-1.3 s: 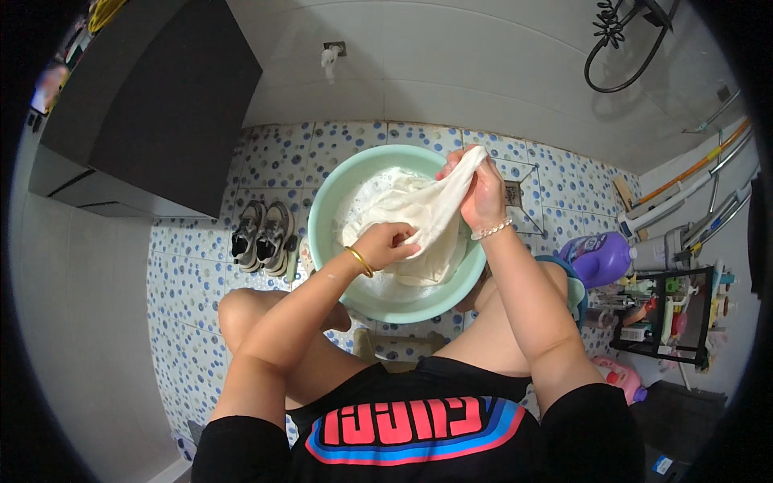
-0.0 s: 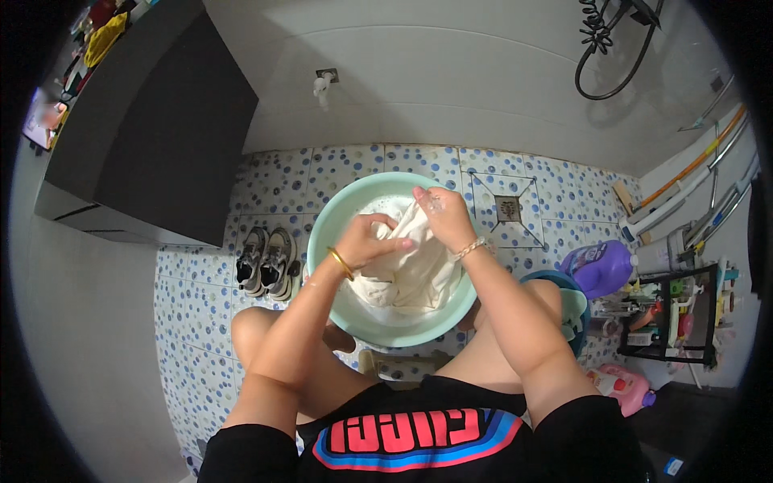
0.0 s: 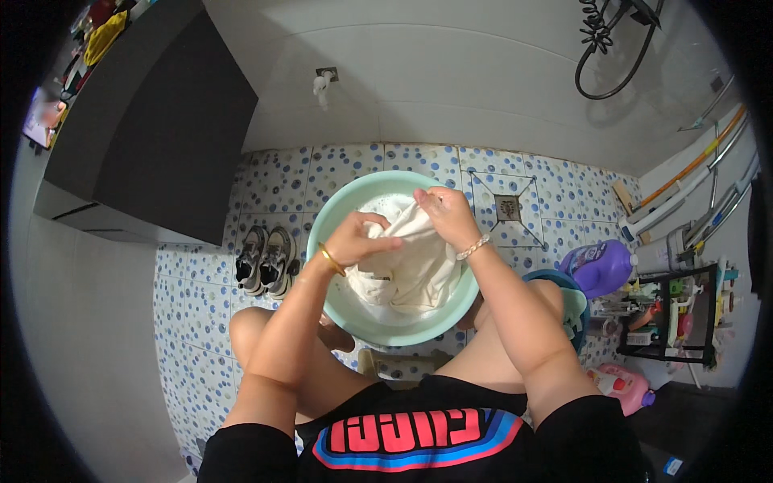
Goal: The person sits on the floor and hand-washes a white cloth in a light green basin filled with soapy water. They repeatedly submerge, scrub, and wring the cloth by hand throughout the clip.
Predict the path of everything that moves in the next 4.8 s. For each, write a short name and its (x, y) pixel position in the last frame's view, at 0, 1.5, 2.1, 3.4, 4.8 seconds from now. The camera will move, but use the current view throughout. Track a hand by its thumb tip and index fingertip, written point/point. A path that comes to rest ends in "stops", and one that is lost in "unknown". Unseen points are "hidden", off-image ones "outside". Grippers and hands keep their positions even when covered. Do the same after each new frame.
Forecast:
white cloth garment: (405, 258) (402, 265) (386, 252) (390, 258) (390, 248)
left hand: (398, 236)/(392, 237) (410, 236)/(393, 227) (319, 201)/(340, 195) (381, 220)/(385, 212) (370, 257)/(354, 258)
right hand: (410, 198)/(420, 212) (403, 208)/(412, 207) (416, 234)/(418, 216) (401, 237)/(405, 216) (408, 266)/(418, 256)

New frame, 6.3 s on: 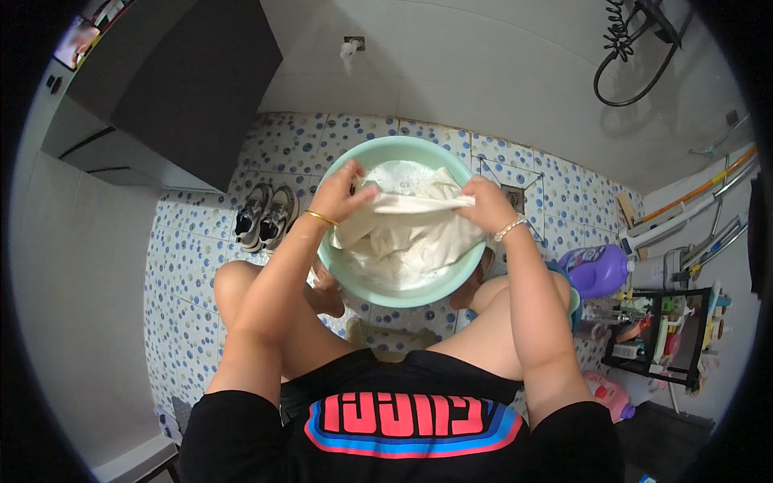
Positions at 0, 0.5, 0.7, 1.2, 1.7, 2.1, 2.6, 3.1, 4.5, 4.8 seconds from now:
white cloth garment: (408, 227) (387, 227) (399, 235) (404, 220) (427, 209) (405, 218) (408, 224) (410, 223) (404, 216) (393, 207)
left hand: (370, 186)/(358, 184) (372, 165)/(392, 172) (388, 175)/(407, 179) (396, 160)/(406, 175) (398, 222)/(391, 208) (393, 181)/(403, 178) (404, 188)/(414, 186) (419, 204)/(412, 188) (403, 169)/(414, 172) (359, 144)/(369, 139)
right hand: (460, 210)/(460, 191) (395, 191)/(401, 173) (388, 185)/(393, 183) (402, 173)/(415, 176) (463, 159)/(465, 152) (393, 200)/(397, 198) (422, 161)/(428, 172) (425, 169)/(416, 168) (419, 162)/(423, 161) (407, 205)/(410, 189)

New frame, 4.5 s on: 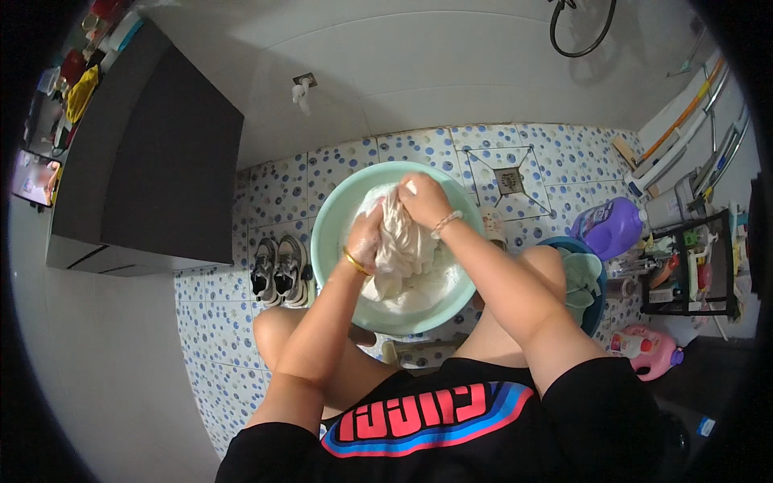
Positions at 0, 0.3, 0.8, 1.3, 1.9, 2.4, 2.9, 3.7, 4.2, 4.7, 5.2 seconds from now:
white cloth garment: (397, 245) (384, 242) (395, 262) (399, 257) (389, 273) (382, 262) (389, 268) (387, 269) (394, 250) (386, 248) (396, 239)
left hand: (382, 202)/(395, 199) (331, 194)/(339, 184) (370, 197)/(393, 198) (355, 201)/(378, 209) (316, 211)/(330, 226) (287, 208)/(313, 205) (356, 196)/(376, 189) (374, 207)/(395, 211) (362, 217)/(368, 214) (346, 203)/(367, 201) (367, 206)/(391, 212)
right hand: (396, 189)/(401, 184) (396, 235)/(396, 216) (375, 207)/(385, 208) (411, 195)/(418, 201) (395, 187)/(432, 187) (426, 235)/(429, 223) (384, 246)/(383, 226) (372, 220)/(386, 226) (414, 227)/(415, 209) (392, 215)/(398, 196) (366, 241)/(372, 235)

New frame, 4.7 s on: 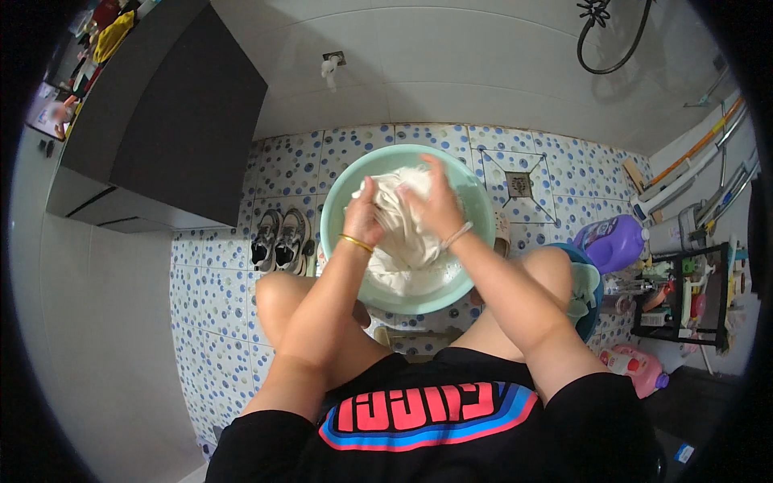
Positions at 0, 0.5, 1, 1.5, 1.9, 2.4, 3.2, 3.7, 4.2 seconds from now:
white cloth garment: (399, 226) (409, 219) (393, 221) (401, 219) (427, 222) (403, 206) (399, 226) (413, 216) (413, 219)
left hand: (366, 176)/(386, 178) (384, 184)/(407, 192) (342, 176)/(363, 169) (343, 186)/(374, 189) (413, 254)/(420, 232) (333, 173)/(343, 180) (370, 216)/(362, 224) (393, 223)/(394, 218) (399, 188)/(400, 192)
right hand: (410, 193)/(418, 176) (382, 215)/(387, 210) (415, 193)/(423, 188) (446, 163)/(442, 160) (464, 150)/(450, 144) (472, 146)/(461, 144) (426, 219)/(436, 228) (474, 165)/(461, 168) (400, 240)/(410, 219)

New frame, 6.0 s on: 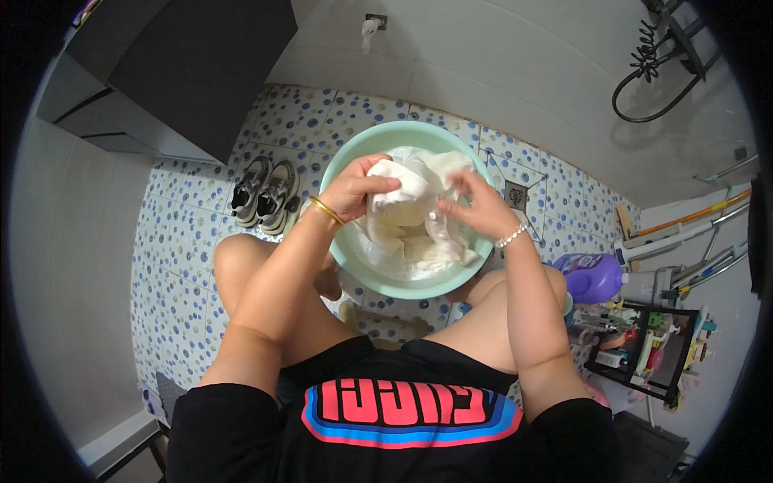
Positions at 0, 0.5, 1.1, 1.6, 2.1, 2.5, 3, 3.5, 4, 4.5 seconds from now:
white cloth garment: (413, 211) (418, 203) (416, 189) (415, 203) (440, 201) (414, 213) (418, 199) (416, 201) (414, 200) (398, 215)
left hand: (396, 182)/(404, 168) (395, 171)/(379, 175) (394, 154)/(408, 169) (393, 140)/(400, 165) (418, 163)/(425, 162) (417, 160)/(432, 173) (387, 138)/(415, 152) (377, 139)/(404, 155) (386, 137)/(397, 142) (406, 152)/(420, 168)
right hand: (441, 202)/(442, 188) (465, 163)/(465, 151) (387, 199)/(397, 204) (433, 154)/(438, 164) (501, 145)/(492, 157) (420, 165)/(434, 180) (419, 170)/(428, 176) (454, 151)/(460, 150) (436, 168)/(431, 165) (416, 159)/(424, 172)

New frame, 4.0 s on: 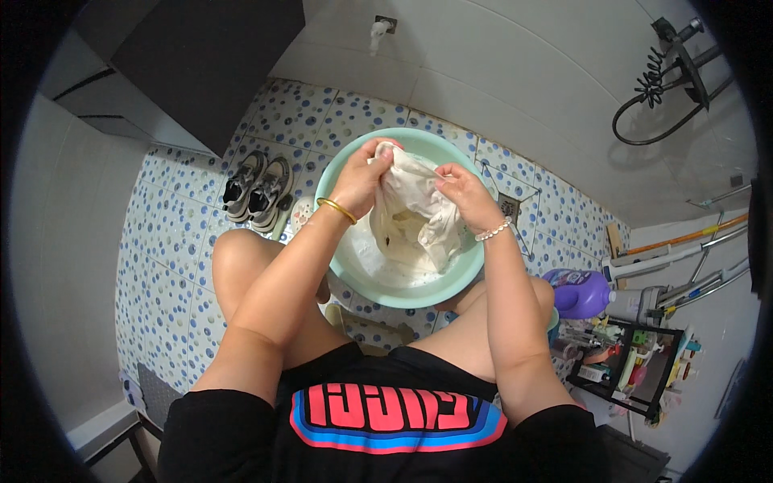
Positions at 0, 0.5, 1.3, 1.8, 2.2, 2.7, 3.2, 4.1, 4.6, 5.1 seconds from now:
white cloth garment: (413, 209) (395, 223) (415, 214) (409, 214) (416, 205) (411, 220) (413, 213) (418, 211) (414, 202) (420, 214)
left hand: (390, 144)/(401, 150) (408, 160)/(421, 177) (383, 130)/(400, 147) (400, 163)/(410, 169) (400, 155)/(409, 176) (401, 193)/(399, 195) (391, 166)/(388, 162) (401, 166)/(407, 174) (397, 167)/(413, 185) (421, 167)/(432, 184)
right hand: (437, 179)/(432, 175) (418, 168)/(425, 182) (436, 192)/(442, 189) (412, 195)/(413, 194) (395, 200)/(405, 207) (432, 205)/(435, 187) (464, 203)/(465, 199) (451, 183)/(448, 170) (396, 192)/(402, 203) (449, 157)/(444, 178)

